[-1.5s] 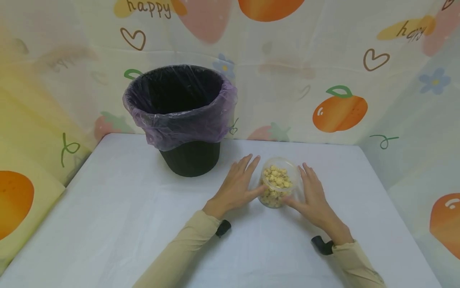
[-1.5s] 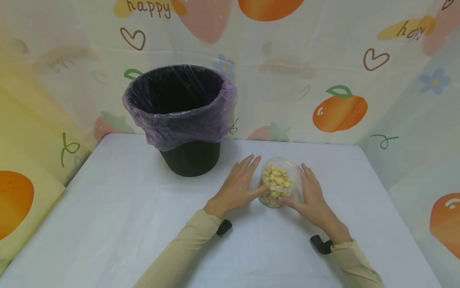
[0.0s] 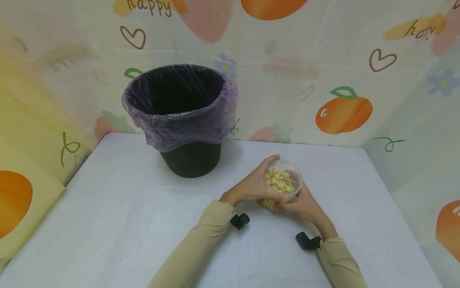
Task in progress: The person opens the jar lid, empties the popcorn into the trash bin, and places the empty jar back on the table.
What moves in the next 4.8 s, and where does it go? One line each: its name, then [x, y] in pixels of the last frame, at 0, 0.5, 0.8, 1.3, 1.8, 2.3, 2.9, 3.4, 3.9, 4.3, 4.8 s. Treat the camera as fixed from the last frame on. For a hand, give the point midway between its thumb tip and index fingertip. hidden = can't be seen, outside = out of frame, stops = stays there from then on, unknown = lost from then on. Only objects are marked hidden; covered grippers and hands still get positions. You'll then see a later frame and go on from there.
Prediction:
clear round jar lid: [284, 178] [284, 178] [284, 178] [283, 179] [282, 180] [283, 178] [282, 178] [282, 178] [283, 176] [282, 173] [272, 175]
left hand: [277, 176] [279, 176] [278, 175] [276, 176] [277, 177] [276, 175] [276, 176] [278, 175] [277, 173] [276, 170] [265, 173]

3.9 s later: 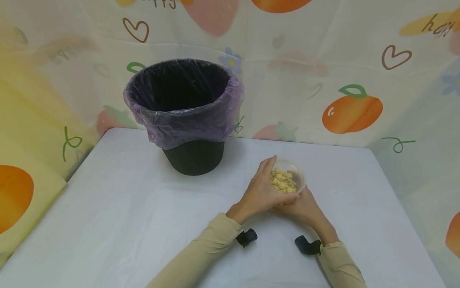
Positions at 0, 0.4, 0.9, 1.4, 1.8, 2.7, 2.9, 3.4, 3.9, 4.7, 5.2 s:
clear round jar lid: [288, 177] [287, 174] [276, 175] [266, 177] [256, 183] [237, 188] [234, 188] [232, 191] stops
left hand: [282, 173] [281, 171] [270, 173] [261, 175] [254, 181] [236, 187] [231, 186] [226, 188] [226, 188] [222, 169] [213, 157]

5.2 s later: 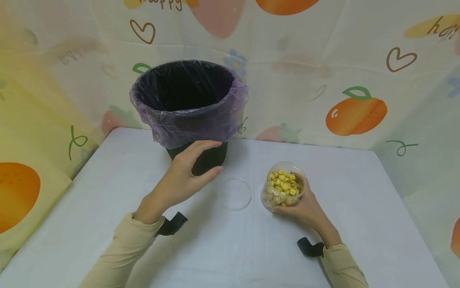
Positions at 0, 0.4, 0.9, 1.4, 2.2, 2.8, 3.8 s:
clear plastic jar: [283, 188] [284, 188] [284, 188] [284, 188] hidden hidden [283, 174]
yellow popcorn: [283, 186] [283, 186] [283, 186] [283, 186] hidden hidden [282, 174]
left hand: [217, 157] [193, 139] [156, 110] [139, 93] stops

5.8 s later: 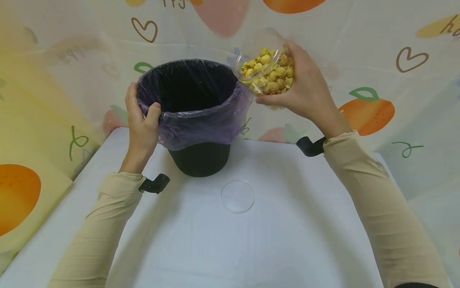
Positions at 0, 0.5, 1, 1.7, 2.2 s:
clear plastic jar: [266, 64] [250, 61] [238, 62] [224, 65] [217, 75]
yellow popcorn: [269, 70] [253, 66] [240, 65] [224, 78] [218, 85]
right hand: [263, 72] [250, 66] [238, 64] [227, 64] [216, 58]

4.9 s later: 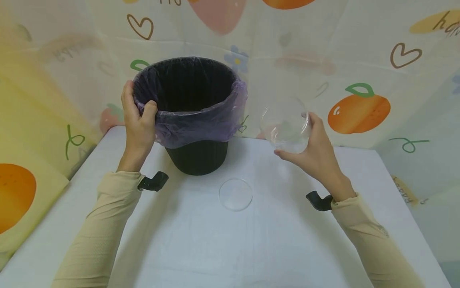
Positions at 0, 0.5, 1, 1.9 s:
clear plastic jar: [286, 127] [291, 154] [292, 177] [295, 185]
right hand: [286, 133] [287, 160] [288, 181] [296, 186]

